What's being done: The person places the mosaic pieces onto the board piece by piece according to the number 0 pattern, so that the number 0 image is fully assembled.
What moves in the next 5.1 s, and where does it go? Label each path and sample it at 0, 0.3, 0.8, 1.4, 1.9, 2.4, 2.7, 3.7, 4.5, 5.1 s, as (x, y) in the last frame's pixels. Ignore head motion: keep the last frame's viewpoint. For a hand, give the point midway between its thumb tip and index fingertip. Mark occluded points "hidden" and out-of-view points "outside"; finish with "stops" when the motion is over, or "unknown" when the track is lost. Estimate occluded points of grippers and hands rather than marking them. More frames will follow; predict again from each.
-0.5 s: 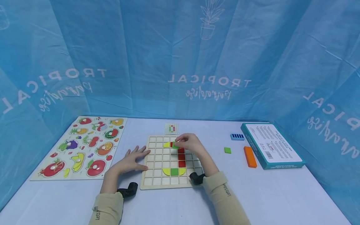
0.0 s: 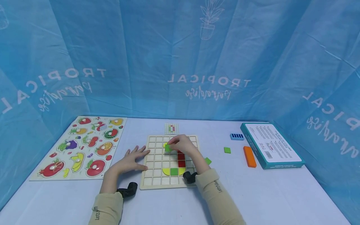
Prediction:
green square mosaic tile: (227, 150) (227, 150) (227, 150) (227, 150) (227, 150) (227, 150) (227, 150) hidden (223, 151) (216, 147)
right hand: (165, 145) (164, 147) (165, 148) (166, 148) (169, 144) (181, 141) (188, 139) (213, 141) (215, 148) (211, 146)

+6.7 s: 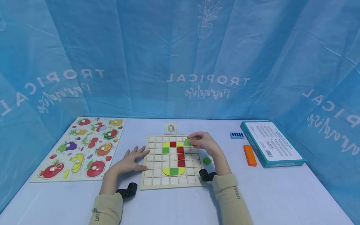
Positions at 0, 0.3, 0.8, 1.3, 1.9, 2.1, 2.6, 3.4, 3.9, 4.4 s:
green square mosaic tile: (187, 142) (179, 145) (168, 154) (166, 157) stops
right hand: (184, 140) (175, 142) (166, 151) (164, 154) (166, 152) (170, 150) (184, 146) (198, 149) (203, 157) (204, 155)

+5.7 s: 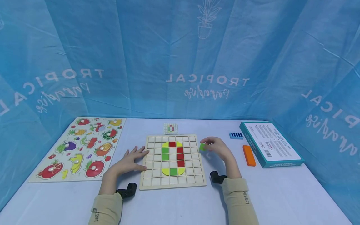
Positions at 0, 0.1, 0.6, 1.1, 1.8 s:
green square mosaic tile: (202, 147) (201, 147) (197, 146) (184, 148) hidden
right hand: (198, 144) (197, 144) (192, 143) (180, 145) unknown

